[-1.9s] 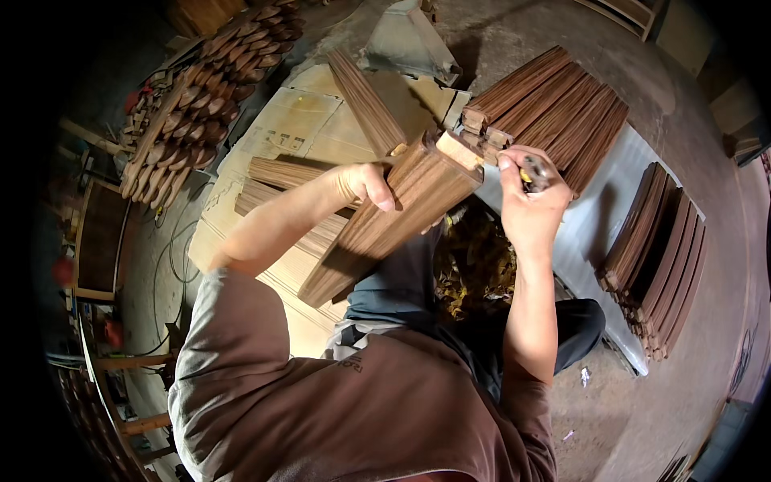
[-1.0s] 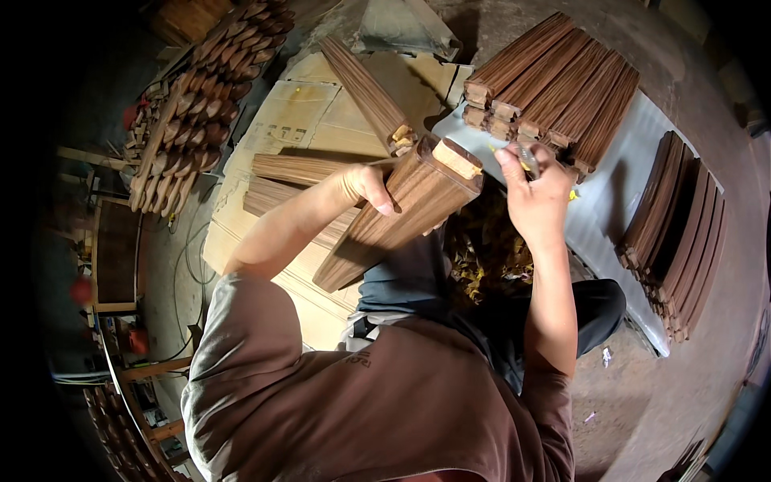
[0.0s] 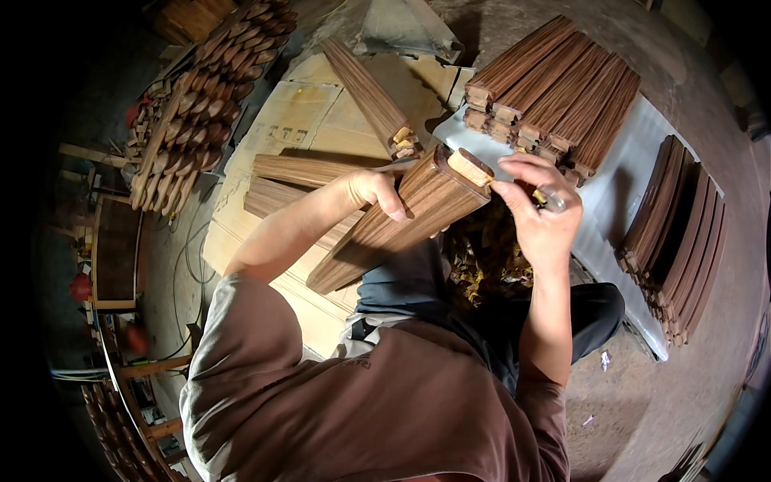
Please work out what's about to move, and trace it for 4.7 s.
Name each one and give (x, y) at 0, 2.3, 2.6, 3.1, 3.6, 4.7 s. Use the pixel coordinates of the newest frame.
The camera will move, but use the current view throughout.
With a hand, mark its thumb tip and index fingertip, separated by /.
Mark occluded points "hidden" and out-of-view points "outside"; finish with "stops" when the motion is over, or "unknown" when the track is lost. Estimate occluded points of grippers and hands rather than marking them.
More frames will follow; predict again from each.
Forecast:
curved wooden slat: (404, 217) (247, 103) (355, 193) (393, 206) (380, 206) (378, 206)
black and yellow utility knife: (548, 199) (540, 208) (520, 225) (505, 221) (507, 182) (491, 226)
yellow tape strip: hidden (402, 134) (496, 213) (487, 193) (465, 177) (468, 210)
left hand: (397, 220)/(457, 199) (85, 128)/(76, 115) (214, 186)/(218, 169) (269, 216)/(280, 205) (281, 223)/(298, 222) (288, 198)/(299, 191)
right hand: (499, 178)/(508, 167) (513, 195)/(516, 181) (511, 202)/(506, 190) (483, 209)/(492, 195) (467, 184)/(471, 165) (477, 209)/(479, 208)

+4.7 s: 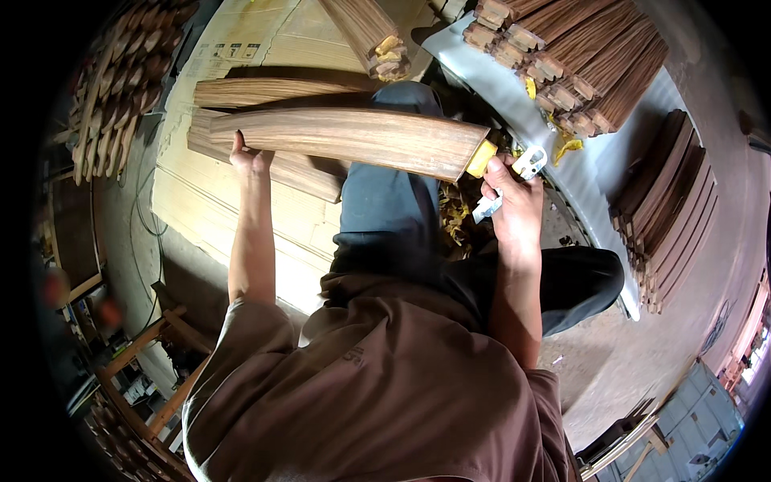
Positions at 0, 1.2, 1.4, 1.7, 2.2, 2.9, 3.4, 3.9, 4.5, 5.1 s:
curved wooden slat: (352, 136) (349, 131) (345, 134) (342, 131) stops
black and yellow utility knife: (510, 183) (576, 193) (578, 191) (552, 165) (541, 195) (502, 197) (531, 162) (522, 169) (499, 191) (533, 147)
yellow tape strip: (482, 158) (491, 153) (487, 155) (488, 158) (487, 160) (483, 159) (499, 162) (489, 155) (496, 136) (492, 134)
left hand: (235, 131)/(248, 119) (443, 157)/(458, 106) (435, 163)/(455, 109) (437, 163)/(455, 108) (434, 166)/(456, 111) (432, 160)/(456, 110) (434, 159)/(451, 110) stops
right hand: (494, 159)/(496, 156) (558, 167)/(543, 163) (602, 168)/(563, 155) (544, 148)/(541, 135) (508, 178)/(515, 166) (508, 168)/(494, 148) (510, 167)/(505, 160) (483, 161)/(493, 159) (481, 175)/(490, 175) (498, 130)/(499, 135)

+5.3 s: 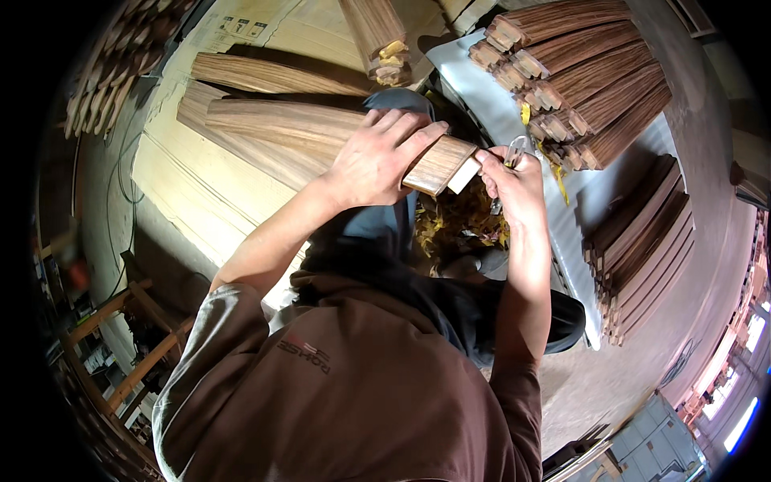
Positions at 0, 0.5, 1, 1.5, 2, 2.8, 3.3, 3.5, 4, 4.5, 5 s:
curved wooden slat: (328, 129) (335, 140) (327, 90) (376, 51) (428, 143) (442, 206) (437, 206) (434, 202) (489, 152) (650, 105) (663, 240)
black and yellow utility knife: (511, 163) (484, 196) (519, 195) (533, 216) (575, 247) (518, 231) (529, 239) (554, 255) (530, 241) (615, 246) hidden
yellow tape strip: (481, 161) (469, 200) hidden hidden hidden hidden hidden hidden hidden hidden hidden
pink and white paper strip: hidden hidden hidden (391, 68) (499, 158) (487, 238) (479, 273) (511, 368) (511, 368) (511, 368) hidden
left hand: (413, 176)/(446, 125) (282, 136)/(296, 90) (258, 135)/(287, 99) (326, 103)/(360, 21) (412, 183)/(413, 137) (437, 236)/(430, 178) (430, 237)/(423, 195) (421, 234)/(414, 189) (396, 143)/(471, 100) (610, 34)/(721, 72) (459, 319)/(457, 297)
right hand: (479, 151)/(480, 158) (469, 195)/(472, 203) (507, 197)/(505, 190) (530, 202)/(530, 198) (562, 219)/(560, 206) (504, 198)/(514, 211) (561, 224)/(552, 227) (553, 229)/(547, 227) (546, 234)/(570, 195) (607, 243)/(651, 237) (614, 272)/(616, 277)

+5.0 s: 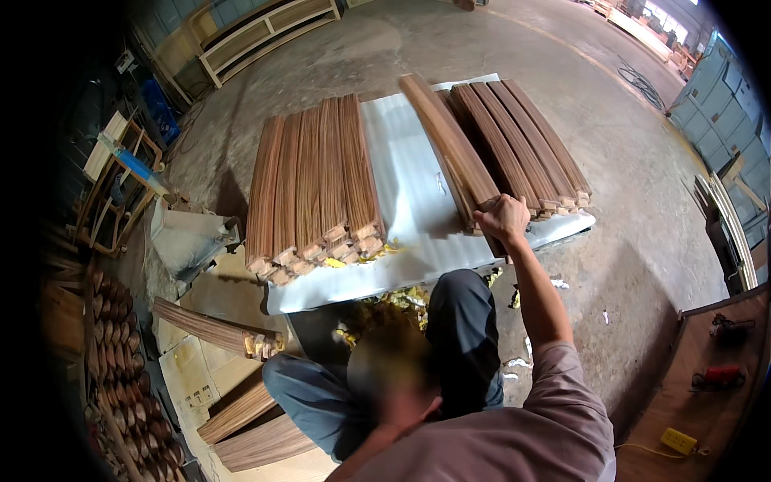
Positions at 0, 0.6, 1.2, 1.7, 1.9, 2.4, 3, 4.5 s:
curved wooden slat: (455, 151) (462, 135) hidden hidden hidden hidden hidden hidden
curved wooden slat: (263, 445) (263, 445) (263, 445) (263, 445) (263, 445) (270, 435) (258, 464) (236, 458)
black and yellow utility knife: hidden hidden hidden (438, 280) (437, 283) (478, 254) (439, 279) (350, 364)
yellow tape strip: hidden hidden hidden (328, 429) (328, 429) (333, 396) (298, 446) (291, 390)
left hand: (444, 399)/(433, 390) (398, 382)/(391, 379) (347, 358)/(329, 339) (253, 397)/(252, 399) (278, 407)/(275, 408) (311, 424)/(318, 424) (284, 453)/(286, 439) (284, 423)/(278, 395)
right hand: (479, 216)/(490, 211) (472, 179)/(490, 177) (465, 183)/(455, 191) (423, 265)/(434, 274) (421, 267)/(434, 276) (474, 251)/(466, 243) (419, 261)/(436, 266) (347, 375)/(348, 368)

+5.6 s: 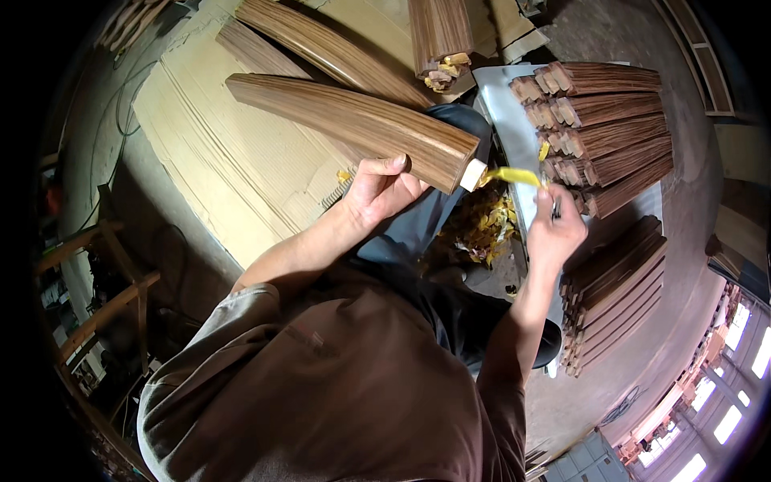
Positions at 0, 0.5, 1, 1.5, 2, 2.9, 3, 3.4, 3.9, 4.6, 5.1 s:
curved wooden slat: (359, 124) (392, 127) (404, 138) (406, 134) (403, 137) (303, 126) (298, 124) (325, 44) (499, 165) (502, 156) (509, 152)
black and yellow utility knife: (552, 199) (519, 254) (511, 229) (510, 242) (516, 244) (487, 203) (482, 209) (571, 271) (619, 281) (545, 204) (557, 198)
yellow tape strip: (512, 176) (504, 247) (491, 213) hidden hidden hidden hidden hidden hidden hidden hidden
left hand: (400, 160)/(424, 133) (390, 161)/(421, 125) (380, 164)/(404, 124) (380, 162)/(407, 125) (382, 163)/(410, 127) (260, 115)/(304, 99) (250, 107)/(288, 83) (262, 30)/(323, 1) (516, 176)/(496, 136) (519, 212)/(494, 152) (521, 227)/(489, 147)
right hand: (543, 192)/(547, 188) (520, 250)/(524, 249) (509, 229)/(506, 227) (508, 239)/(509, 243) (519, 239)/(524, 236) (440, 192)/(459, 175) (435, 192)/(454, 181) (628, 247)/(611, 242) (655, 303)/(639, 287) (529, 201)/(549, 190) (542, 180)/(540, 177)

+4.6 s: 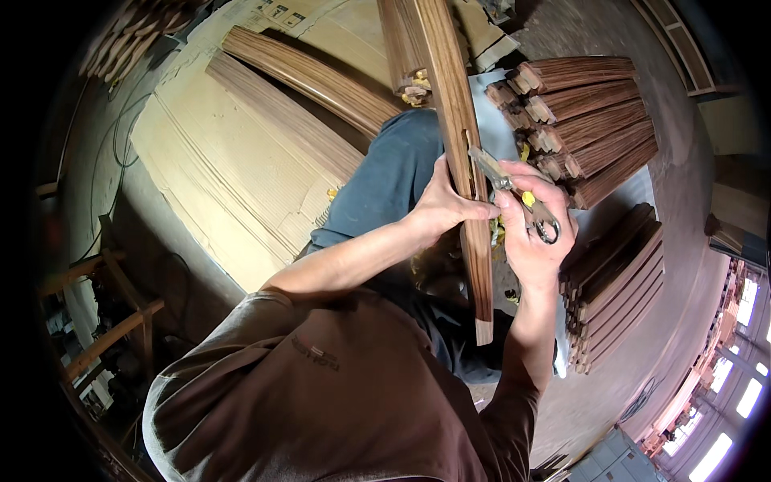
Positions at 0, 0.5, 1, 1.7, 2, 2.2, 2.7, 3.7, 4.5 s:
curved wooden slat: (464, 151) (470, 148) (470, 147) (475, 148) (475, 152) (474, 148) (481, 146) (540, 91) (395, 194)
black and yellow utility knife: (516, 193) (528, 187) (524, 193) (518, 183) (547, 171) (570, 187) (530, 167) (576, 277) (516, 247)
left hand: (497, 208)/(470, 155) (502, 222)/(465, 151) (497, 223)/(467, 149) (459, 152)/(481, 144) (459, 152)/(484, 150) (457, 147)/(479, 144) (472, 156)/(486, 151) (410, 105)/(452, 16) (324, 200)/(342, 153)
right hand: (500, 192)/(517, 178) (511, 171)/(509, 169) (509, 181)/(517, 173) (502, 166)/(507, 158) (527, 152)/(523, 155) (555, 164)/(546, 161) (502, 162)/(507, 145) (597, 268)/(575, 264) (507, 224)/(502, 222)

